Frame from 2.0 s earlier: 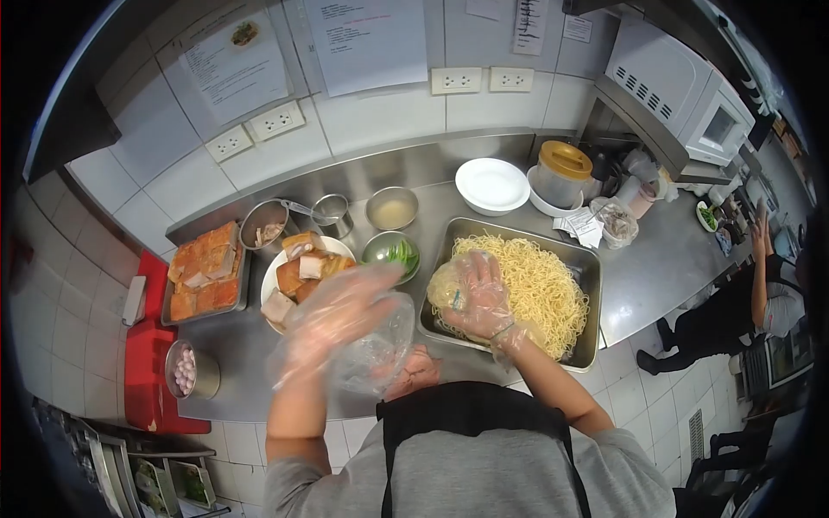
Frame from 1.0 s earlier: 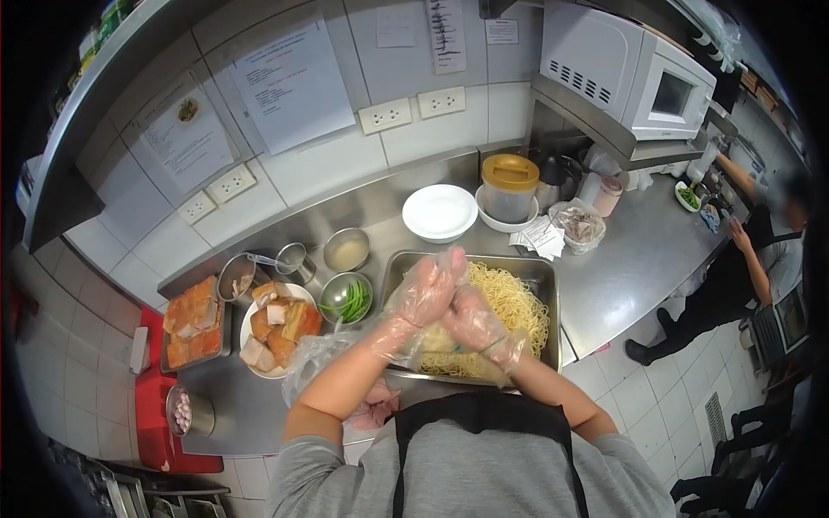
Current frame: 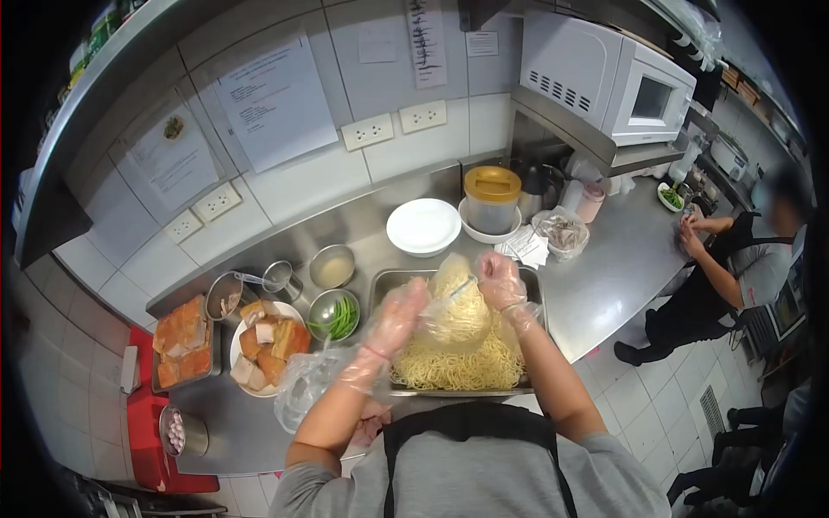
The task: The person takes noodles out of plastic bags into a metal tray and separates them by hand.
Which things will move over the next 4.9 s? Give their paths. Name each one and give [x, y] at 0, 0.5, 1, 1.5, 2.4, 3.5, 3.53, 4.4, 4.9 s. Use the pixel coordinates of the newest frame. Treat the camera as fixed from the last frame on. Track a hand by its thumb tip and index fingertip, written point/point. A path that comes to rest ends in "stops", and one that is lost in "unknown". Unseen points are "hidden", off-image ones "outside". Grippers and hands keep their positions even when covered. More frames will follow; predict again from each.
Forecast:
clear plastic noodle bag: [456, 304] [453, 293] [465, 292] [461, 290] [437, 315] [442, 290] [441, 291] [441, 301] [419, 302]
bunch of yellow noodles: [457, 311] [455, 298] [466, 296] [463, 295] [438, 324] [445, 304] [445, 305] [449, 322] [437, 333]
left hand: [430, 290]/[426, 297] [431, 280]/[434, 272] [418, 288]/[419, 285] [440, 264]/[442, 255] [422, 284]/[430, 282] [425, 262]/[431, 264] [426, 261]/[431, 263] [455, 277]/[448, 274] [419, 296]/[422, 272]
right hand: [478, 272]/[477, 271] [465, 272]/[462, 272] [508, 297]/[509, 296] [482, 287]/[471, 261] [455, 287]/[461, 278] [441, 260]/[436, 258] [440, 258]/[436, 257] [449, 268]/[450, 263] [433, 302]/[424, 284]

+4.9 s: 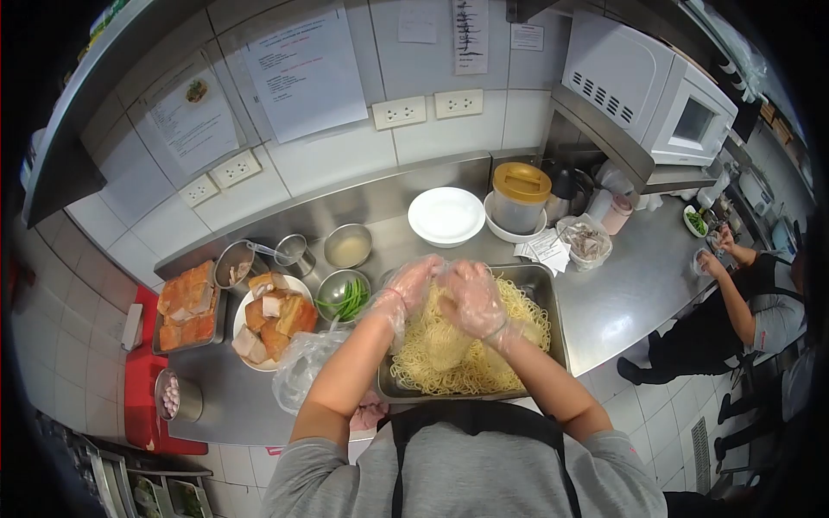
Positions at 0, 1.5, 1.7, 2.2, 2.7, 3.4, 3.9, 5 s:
clear plastic noodle bag: [434, 295] [320, 364] [321, 373] stops
bunch of yellow noodles: [448, 330] [513, 344] [513, 344] [484, 300] [480, 332] [489, 312] [486, 336] [465, 315]
left hand: [434, 288]/[440, 265] [332, 373]/[320, 362] [328, 362]/[315, 351] [469, 331]/[467, 298] [451, 327]/[439, 287] [466, 288]/[468, 264] [468, 283]/[466, 265] [459, 350]/[435, 288]
right hand: [449, 298]/[442, 279] [528, 337]/[532, 303] [538, 328]/[542, 310] [507, 283]/[505, 261] [521, 322]/[512, 297] [509, 265]/[507, 250] [501, 292]/[495, 271] [483, 314]/[479, 314]

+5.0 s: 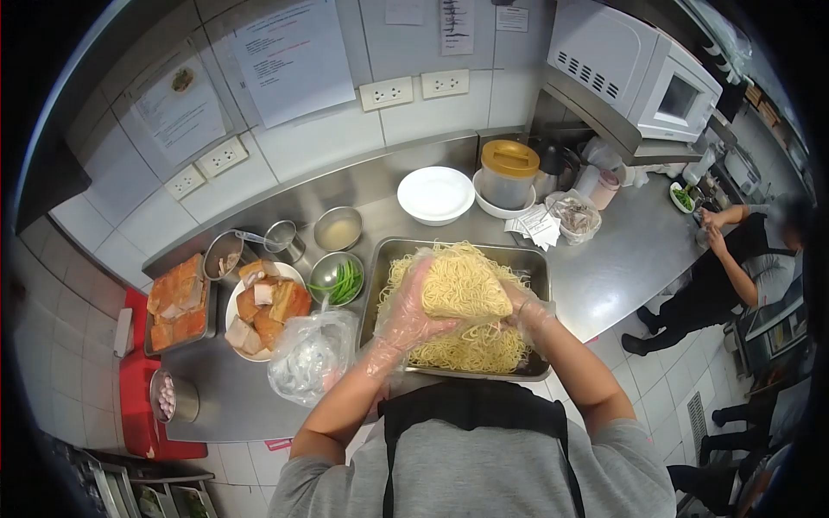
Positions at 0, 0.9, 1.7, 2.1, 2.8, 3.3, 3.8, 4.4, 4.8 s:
bunch of yellow noodles: [462, 287] [481, 283] [472, 276] [477, 285] [438, 298] [443, 293] [461, 289] [464, 285] [455, 287]
left hand: [459, 322]/[432, 260] [479, 324]/[443, 264] [426, 298]/[424, 269] [494, 315]/[475, 250] [413, 298]/[425, 263] [423, 283]/[429, 262] [451, 273]/[449, 248] [453, 280]/[452, 258] [444, 255]/[444, 256]
right hand: [479, 286]/[475, 287] [486, 295]/[492, 270] [511, 273]/[512, 245] [482, 249]/[480, 244] [468, 313]/[471, 264] [458, 275]/[454, 262] [460, 270]/[457, 269] [482, 272]/[471, 254] [460, 287]/[460, 277]

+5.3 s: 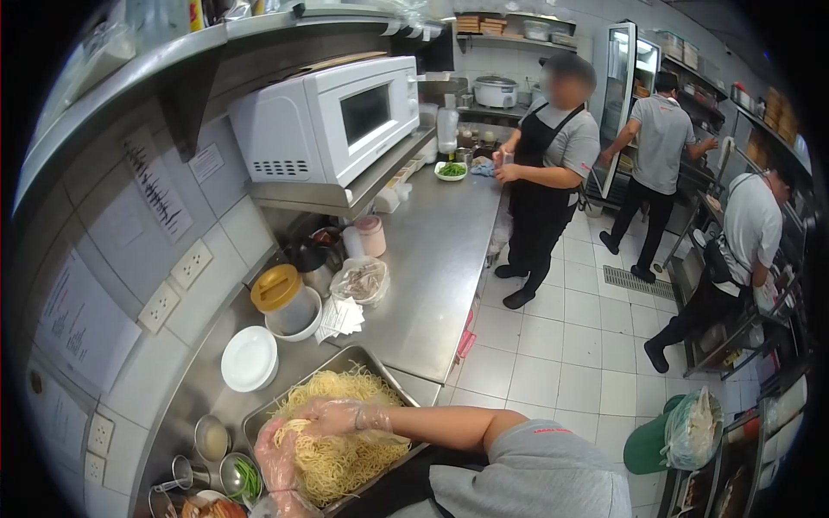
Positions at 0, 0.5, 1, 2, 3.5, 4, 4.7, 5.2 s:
bunch of yellow noodles: [317, 443] [317, 438] [307, 435] [297, 436] [293, 435] [306, 426] [304, 442] [293, 436]
left hand: [293, 433]/[282, 421] [265, 427]/[269, 426] [286, 428]/[271, 412] [288, 427]/[296, 415] [281, 419]/[272, 410] [258, 436]/[263, 432] [325, 444]/[301, 418] [259, 420]/[250, 411]
right hand: [301, 430]/[291, 420] [289, 408]/[276, 403] [279, 414]/[266, 397] [284, 414]/[266, 404] [289, 431]/[287, 418] [288, 324]/[283, 315] [359, 231]/[346, 227] [318, 405]/[310, 388]

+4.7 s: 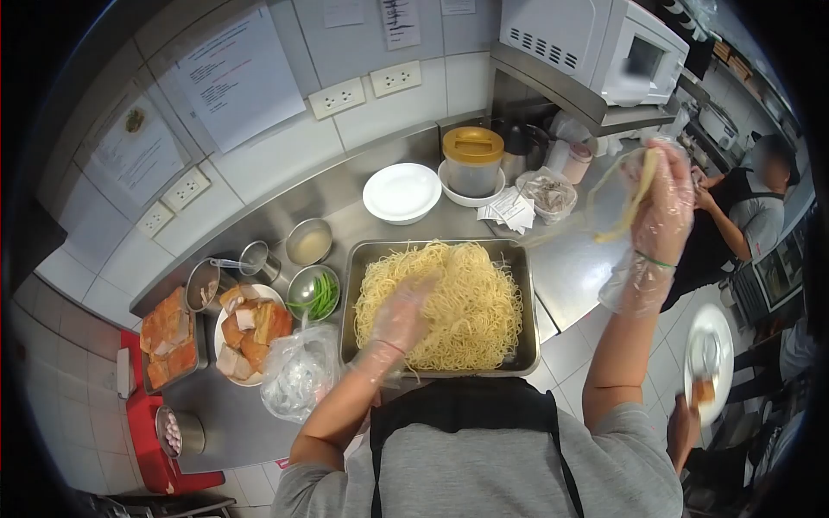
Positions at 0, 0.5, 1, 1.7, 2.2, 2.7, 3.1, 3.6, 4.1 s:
bunch of yellow noodles: [443, 300] [422, 287] [419, 290] [428, 275] [418, 289] [429, 282] [435, 277] [427, 304] [454, 284]
left hand: [438, 314]/[436, 275] [402, 250]/[393, 237] [396, 324]/[387, 288] [442, 256]/[427, 238] [394, 292]/[391, 271] [417, 277]/[419, 259] [420, 284]/[412, 251] [390, 272]/[383, 257] [448, 315]/[435, 269]
right hand: [657, 155]/[644, 142] [468, 274]/[469, 253] [460, 254]/[456, 237] [428, 289]/[429, 249] [433, 284]/[428, 255] [440, 279]/[436, 251] [441, 265]/[442, 250] [450, 269]/[448, 246] [478, 296]/[494, 270]

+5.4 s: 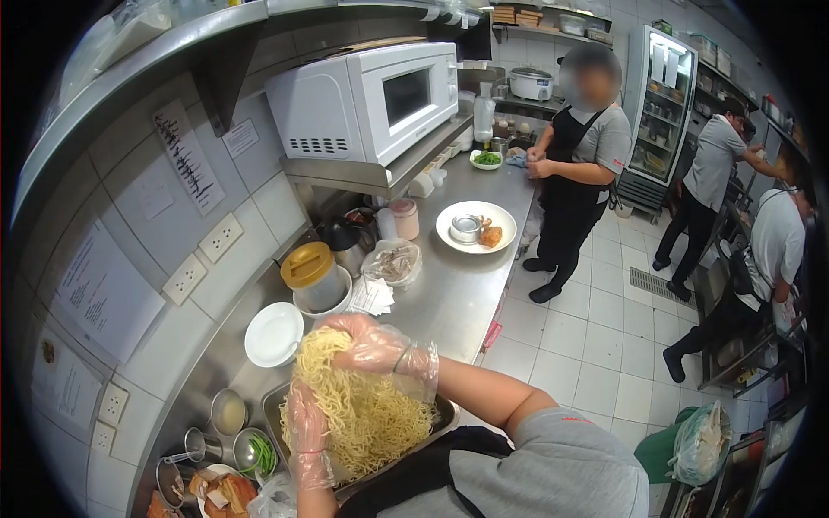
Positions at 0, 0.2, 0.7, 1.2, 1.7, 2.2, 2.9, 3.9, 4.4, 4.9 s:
bunch of yellow noodles: [330, 376] [329, 392] [334, 403] [335, 390] [343, 392] [355, 403] [320, 380] [347, 414] stops
left hand: [307, 388]/[294, 374] [310, 387]/[298, 363] [312, 397]/[305, 387] [319, 394]/[304, 364] [321, 408]/[306, 390] [340, 420]/[333, 394] [312, 376]/[303, 347] [351, 441]/[324, 398] [328, 441]/[303, 399] [328, 445]/[316, 415]
right hand: [334, 365]/[315, 341] [337, 378]/[325, 348] [316, 383]/[318, 357] [335, 365]/[320, 348] [350, 334]/[335, 326] [372, 375]/[360, 358] [334, 381]/[315, 357] [358, 404]/[346, 387] [353, 366]/[340, 351] [376, 387]/[361, 374]

